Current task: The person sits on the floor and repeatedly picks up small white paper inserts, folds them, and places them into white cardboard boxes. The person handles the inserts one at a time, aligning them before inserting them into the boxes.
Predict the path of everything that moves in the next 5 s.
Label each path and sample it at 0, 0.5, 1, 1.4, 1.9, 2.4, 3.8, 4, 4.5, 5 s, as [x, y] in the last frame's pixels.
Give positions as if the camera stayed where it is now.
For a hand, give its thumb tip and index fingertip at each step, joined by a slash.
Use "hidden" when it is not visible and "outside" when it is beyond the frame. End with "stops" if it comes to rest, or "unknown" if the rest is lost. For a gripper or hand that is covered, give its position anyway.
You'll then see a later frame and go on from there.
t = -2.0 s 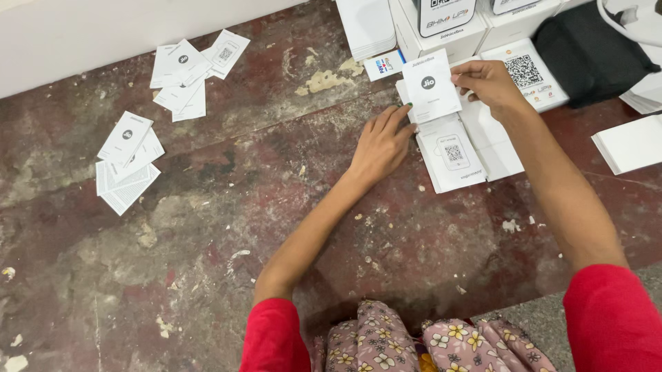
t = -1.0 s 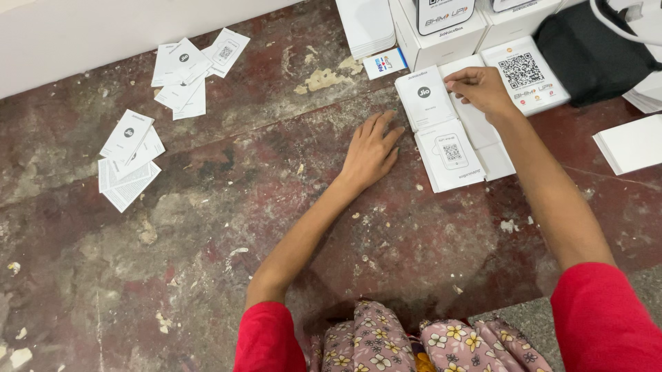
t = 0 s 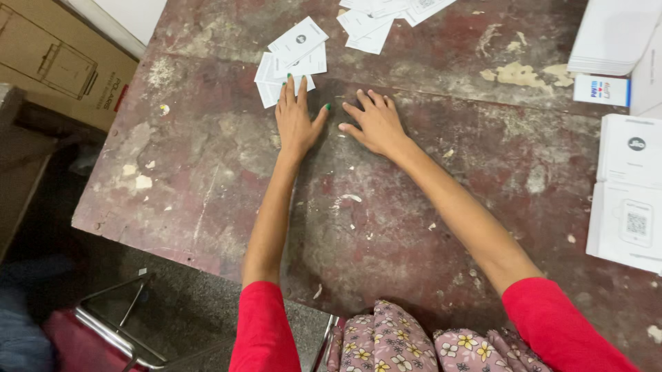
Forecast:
white Jio paper insert: [298, 41] [298, 41] [298, 41] [311, 41] [416, 87] [438, 100] [440, 113] [436, 112] [438, 110] [442, 111]
white Jio paper insert: hidden hidden hidden hidden [312, 44] [333, 46] [402, 120] [400, 119] [396, 119] [396, 132]
white Jio paper insert: [308, 61] [320, 70] [422, 151] [462, 170] stops
white Jio paper insert: [275, 72] [292, 79] [397, 147] [433, 163] stops
white Jio paper insert: [277, 91] [304, 95] [398, 170] [427, 189] stops
left hand: [326, 109]/[302, 78] [333, 96]/[313, 72] [397, 156]/[393, 125] [335, 70]/[308, 51] [398, 100]/[395, 97] [351, 71]/[336, 56] [422, 135]/[421, 115] [424, 133]/[425, 116] [416, 131]/[416, 116] [424, 128]/[419, 106]
right hand: [342, 128]/[345, 103] [343, 126]/[354, 109] [394, 98]/[393, 92] [379, 138]/[387, 128] [386, 139]/[390, 133] [386, 137]/[393, 131] [445, 118]/[454, 92] [441, 118]/[450, 99] [447, 114]/[451, 87] [435, 116]/[448, 98]

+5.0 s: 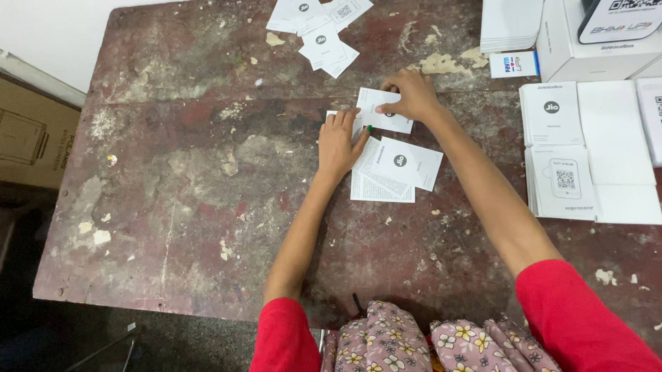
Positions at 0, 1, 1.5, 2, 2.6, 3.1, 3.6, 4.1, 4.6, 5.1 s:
white Jio paper insert: [385, 110] [516, 97] [563, 112] [556, 117] [556, 117] [556, 117] [556, 117] hidden hidden hidden
white Jio paper insert: [341, 128] [341, 128] [341, 128] [341, 128] [351, 138] [355, 118] [378, 110] [506, 115] [558, 112] [561, 115]
left hand: [367, 130]/[358, 111] [491, 109]/[492, 116] [532, 121]/[531, 116] [525, 123]/[527, 114] [361, 117]/[362, 110] [338, 124]/[338, 117] [358, 118]/[359, 111] [472, 126]/[477, 113] [515, 153]/[523, 141] [514, 156]/[522, 144]
right hand: [379, 116]/[388, 97] [546, 90]/[546, 85] [592, 107]/[592, 102] [590, 111]/[592, 106] [376, 136]/[389, 95] [362, 125]/[369, 94] [390, 93]/[389, 73] [533, 106]/[532, 100] [583, 108]/[585, 102] [585, 106]/[591, 98]

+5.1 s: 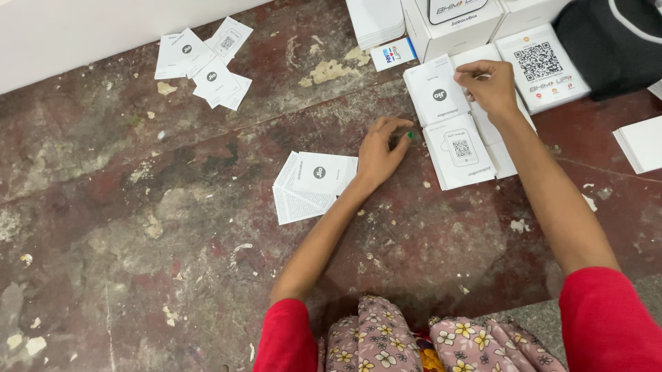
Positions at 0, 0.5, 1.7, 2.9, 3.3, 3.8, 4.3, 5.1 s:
white Jio paper insert: [326, 174] [331, 170] [356, 128] [441, 89] [442, 90] [436, 89] stops
left hand: [407, 137]/[410, 124] [307, 137]/[306, 126] [337, 130]/[340, 127] [427, 123]/[409, 91] [427, 122]/[408, 90] [372, 110]/[363, 89] [253, 154]/[258, 149] [262, 161]/[263, 156]
right hand: [456, 77]/[459, 69] [336, 170]/[336, 139] [362, 121]/[360, 107] [460, 79]/[458, 72] [461, 79]/[462, 73] [379, 104]/[379, 97] [309, 187]/[289, 149] [303, 188]/[290, 164]

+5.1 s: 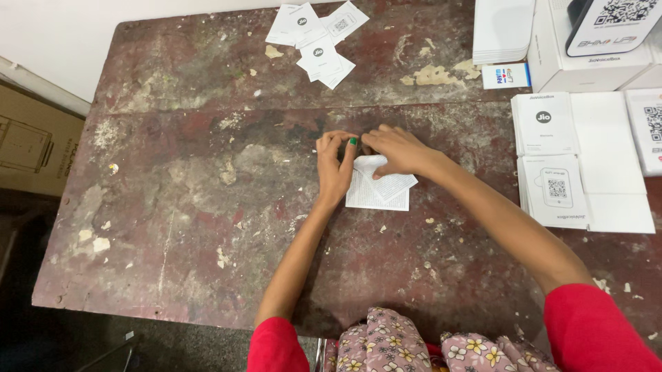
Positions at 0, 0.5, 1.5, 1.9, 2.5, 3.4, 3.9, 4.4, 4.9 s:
white Jio paper insert: [385, 177] [423, 130] [513, 125] [580, 109] [561, 122] [563, 124] [554, 126] stops
white Jio paper insert: [375, 194] [375, 194] [375, 194] [375, 194] [375, 194] [375, 194] [375, 194] [378, 194] [395, 160]
left hand: [352, 143]/[353, 138] [388, 136]/[398, 146] [492, 122]/[490, 97] [538, 130]/[536, 93] [542, 139]/[530, 111] [545, 148]/[533, 119] [475, 133]/[477, 112] [362, 153]/[360, 133] [351, 148]/[337, 128]
right hand: [377, 180]/[372, 153] [432, 142]/[439, 143] [540, 128]/[538, 120] [608, 117]/[608, 108] [581, 126]/[586, 119] [594, 121]/[592, 123] [493, 134]/[497, 128] [398, 205]/[403, 176] [412, 168]/[412, 154]

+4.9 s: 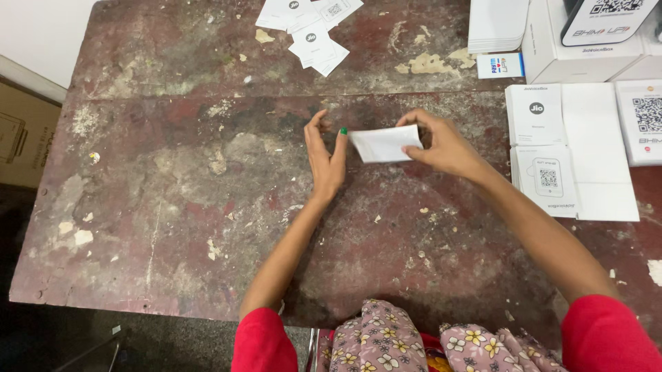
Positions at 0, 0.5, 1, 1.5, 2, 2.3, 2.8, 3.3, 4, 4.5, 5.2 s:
white Jio paper insert: [387, 144] [426, 120] [518, 116] [541, 107] [539, 109] stops
white Jio paper insert: [314, 42] [314, 42] [314, 42] [314, 42] [314, 42] [314, 42] [314, 42] [314, 42] [313, 41] [312, 38] [446, 73]
left hand: [343, 132]/[328, 111] [417, 130]/[423, 126] [503, 119]/[504, 110] [524, 130]/[523, 93] [524, 130]/[515, 102] [524, 131]/[515, 102] [497, 115]/[499, 97] [340, 89]/[341, 83] [318, 63]/[317, 68] [293, 57]/[293, 52] [430, 121]/[434, 105]
right hand: [404, 152]/[403, 137] [460, 144]/[452, 134] [548, 123]/[548, 115] [568, 112]/[568, 104] [564, 114]/[567, 104] [564, 116]/[569, 106] [540, 93]/[540, 93] [366, 100]/[368, 80] [359, 99]/[362, 82] [358, 102]/[361, 85] [471, 76]/[465, 73]

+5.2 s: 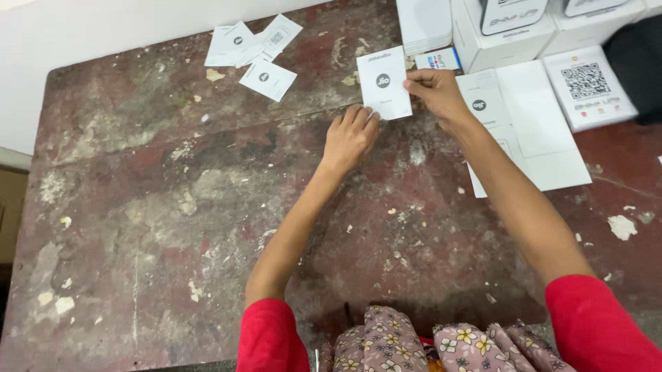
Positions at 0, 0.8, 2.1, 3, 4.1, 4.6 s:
white Jio paper insert: [384, 84] [482, 98] [481, 106] [474, 105] stops
white Jio paper insert: [268, 80] [268, 80] [268, 80] [265, 81] [303, 95] [384, 83]
left hand: [376, 129]/[376, 114] [462, 131]/[453, 97] [458, 131]/[456, 94] [276, 102]/[277, 99] [297, 114]/[295, 110] [369, 109]/[359, 96]
right hand: [405, 82]/[400, 80] [504, 97]/[503, 92] [484, 96]/[490, 83] [313, 120]/[314, 108] [331, 74]/[318, 102] [411, 90]/[408, 84]

